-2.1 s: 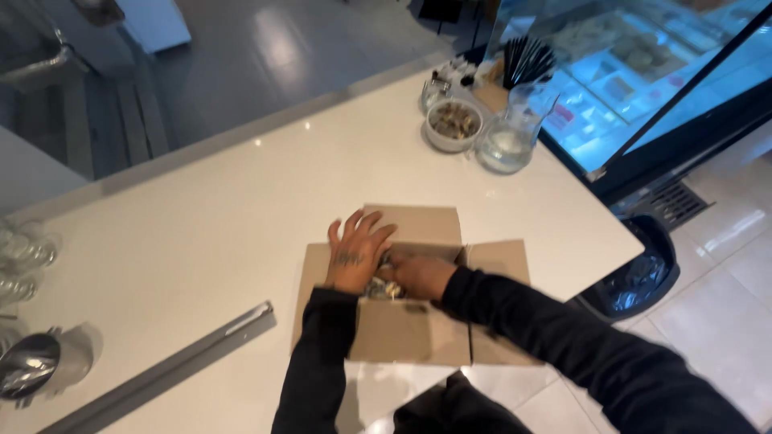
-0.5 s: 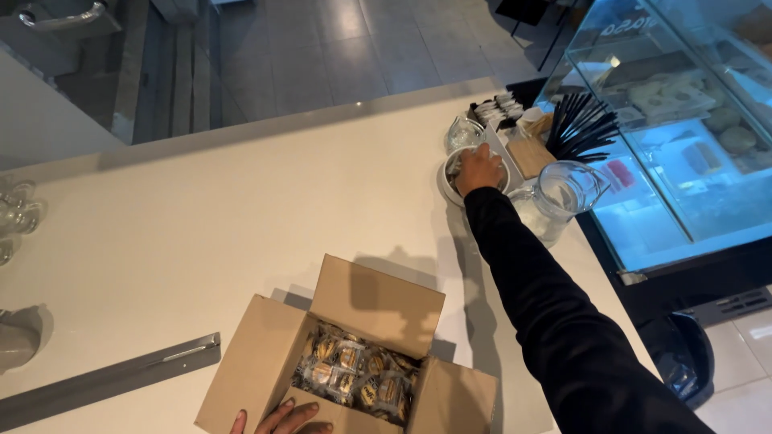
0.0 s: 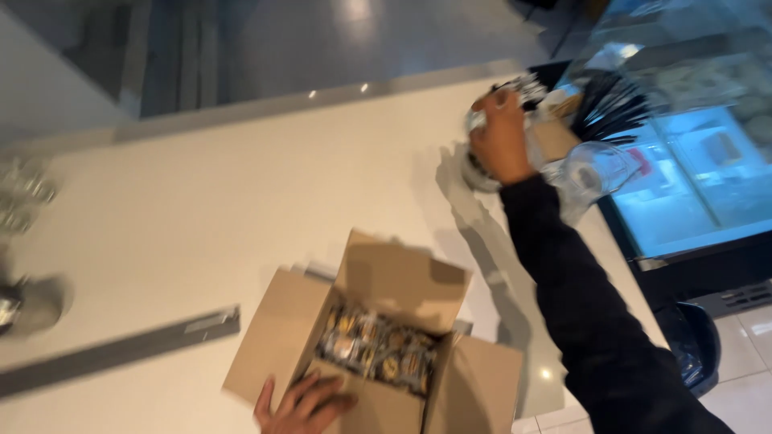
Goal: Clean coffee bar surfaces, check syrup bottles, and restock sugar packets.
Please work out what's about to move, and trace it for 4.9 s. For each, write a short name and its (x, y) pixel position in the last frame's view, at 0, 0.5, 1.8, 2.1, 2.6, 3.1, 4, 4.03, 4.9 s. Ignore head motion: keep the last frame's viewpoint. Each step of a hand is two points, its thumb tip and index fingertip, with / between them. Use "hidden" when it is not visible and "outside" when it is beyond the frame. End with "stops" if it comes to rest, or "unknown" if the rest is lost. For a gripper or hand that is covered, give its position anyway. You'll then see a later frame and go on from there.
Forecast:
cardboard box: hidden (376, 361) (353, 342) stops
white bowl of wrapped cookies: (487, 166) (487, 166) (487, 166) (502, 163) (483, 172) (463, 201) (456, 198) stops
handful of wrapped cookies: hidden (356, 353) (499, 130) (492, 141) (473, 165) (445, 190) (448, 183) (447, 185) hidden
right hand: (477, 155)/(481, 126) (419, 373)/(364, 374) (495, 139)/(493, 128) (487, 142)/(496, 132) (467, 169)/(474, 152) (434, 206)/(450, 176) (438, 195)/(468, 159) (436, 198)/(466, 160) (499, 216)/(525, 182)

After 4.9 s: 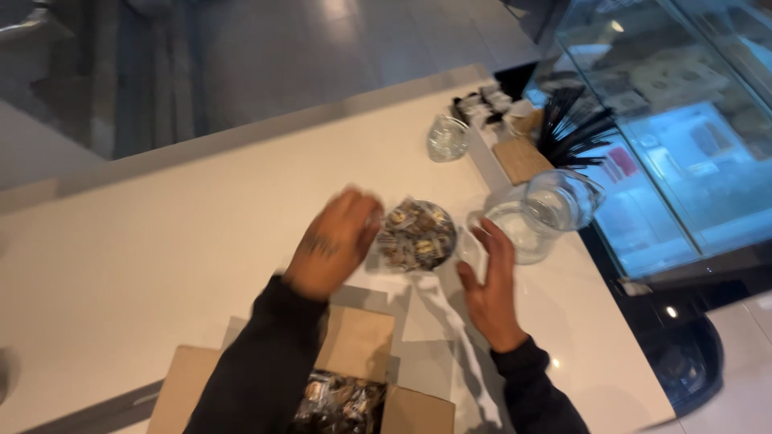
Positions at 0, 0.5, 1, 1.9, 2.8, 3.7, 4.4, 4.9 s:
single wrapped cookie: hidden (363, 206) (348, 197) hidden hidden hidden hidden hidden
single wrapped cookie: hidden hidden hidden hidden hidden (381, 195) (368, 185) hidden
left hand: (376, 248)/(380, 222) (322, 408)/(348, 376) (312, 403)/(321, 387) (308, 386)/(309, 381) (396, 219)/(398, 207) (364, 197)/(384, 184) (363, 196)/(367, 187) (407, 255)/(399, 226)
right hand: (454, 262)/(482, 220) (406, 218)/(407, 211) (363, 209)/(356, 203) (436, 229)/(410, 206) (456, 236)/(456, 224) (469, 260)/(475, 240) (475, 310)/(481, 290) (473, 323)/(480, 301)

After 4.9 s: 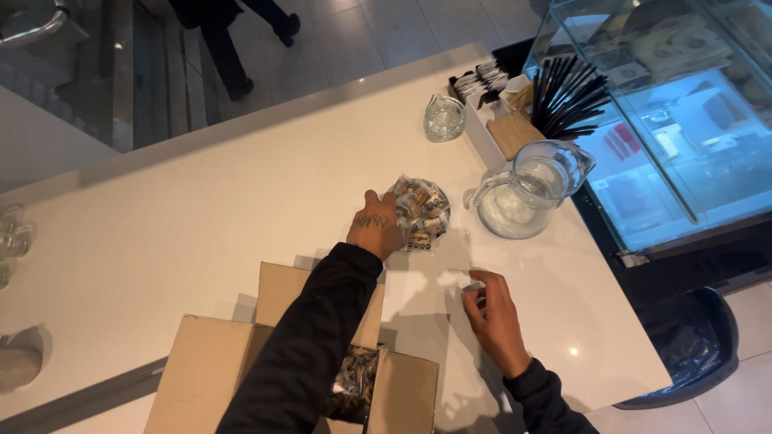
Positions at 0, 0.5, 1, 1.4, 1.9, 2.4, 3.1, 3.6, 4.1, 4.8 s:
cardboard box: (320, 371) (320, 371) (320, 371) (320, 371) (320, 371) (320, 371) (331, 380) (290, 395) outside outside
white bowl of wrapped cookies: (417, 212) (419, 212) (418, 216) (417, 220) (432, 193) (443, 176) (446, 171) (446, 171) (446, 171) hidden
left hand: (400, 233)/(392, 206) (391, 227)/(386, 194) (382, 181)/(353, 180) (392, 168)/(373, 193) (398, 140)/(388, 174) (408, 121)/(403, 152) (168, 307)/(115, 275) outside outside outside
right hand: (465, 296)/(471, 275) (450, 289)/(457, 267) (418, 261)/(407, 253) (420, 260)/(407, 253) (435, 233)/(422, 226) (442, 216)/(430, 210) (460, 347)/(444, 335) (351, 381)/(370, 315) (334, 407)/(325, 369) outside

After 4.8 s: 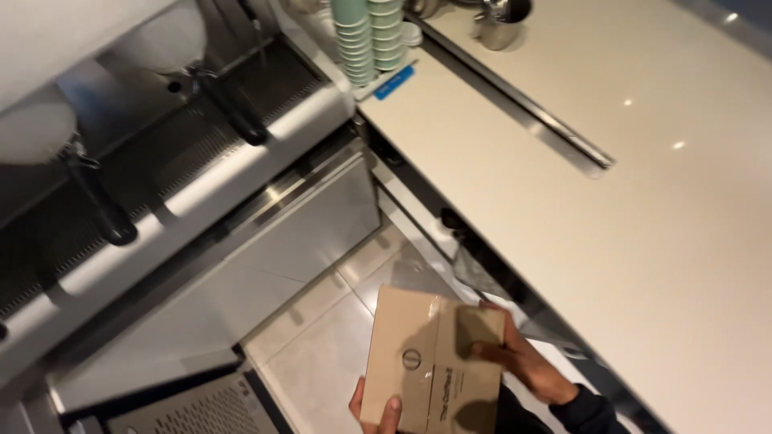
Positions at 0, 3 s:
left hand: (393, 397)/(365, 378) outside

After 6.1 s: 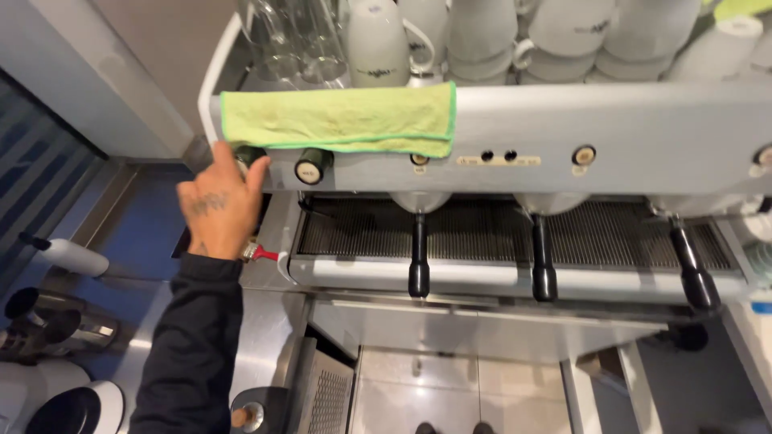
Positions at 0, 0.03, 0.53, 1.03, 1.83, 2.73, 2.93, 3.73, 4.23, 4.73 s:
light green cloth: (338, 119) (338, 119) (341, 123) (333, 96) (589, 360) outside outside (288, 368) (253, 343) (280, 305)
left hand: (271, 161)/(233, 154) (269, 162)/(234, 156) (343, 146)/(324, 104) (311, 98)/(315, 90) (609, 380)/(601, 365) outside outside outside outside outside

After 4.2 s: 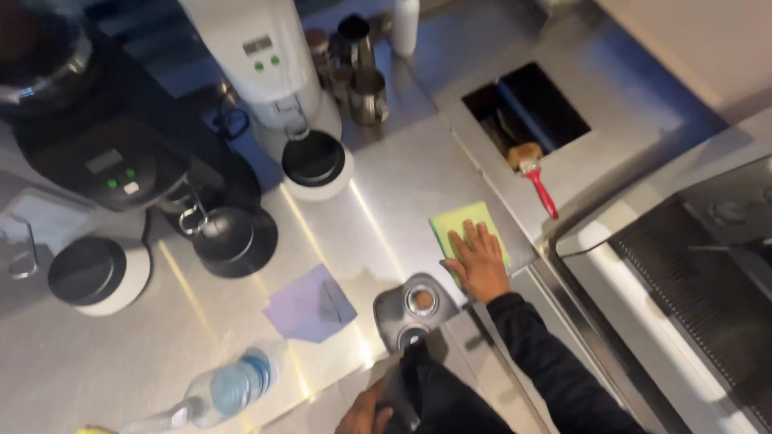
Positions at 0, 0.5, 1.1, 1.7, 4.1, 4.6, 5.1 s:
light green cloth: (469, 241) (512, 235) (512, 235) (512, 235) (512, 235) hidden hidden
lavender wipe: (309, 305) (309, 305) (306, 312) (417, 216) (401, 116) hidden hidden
blue spray bottle: (229, 388) (229, 388) (229, 388) (229, 388) (229, 388) (210, 408) outside
left hand: (390, 410)/(378, 380) (378, 414)/(369, 388) outside outside/(300, 423) outside outside outside
right hand: (459, 262)/(466, 233) (457, 264)/(460, 239) (302, 327)/(311, 301) (416, 232)/(411, 222) (356, 225)/(355, 197) outside outside

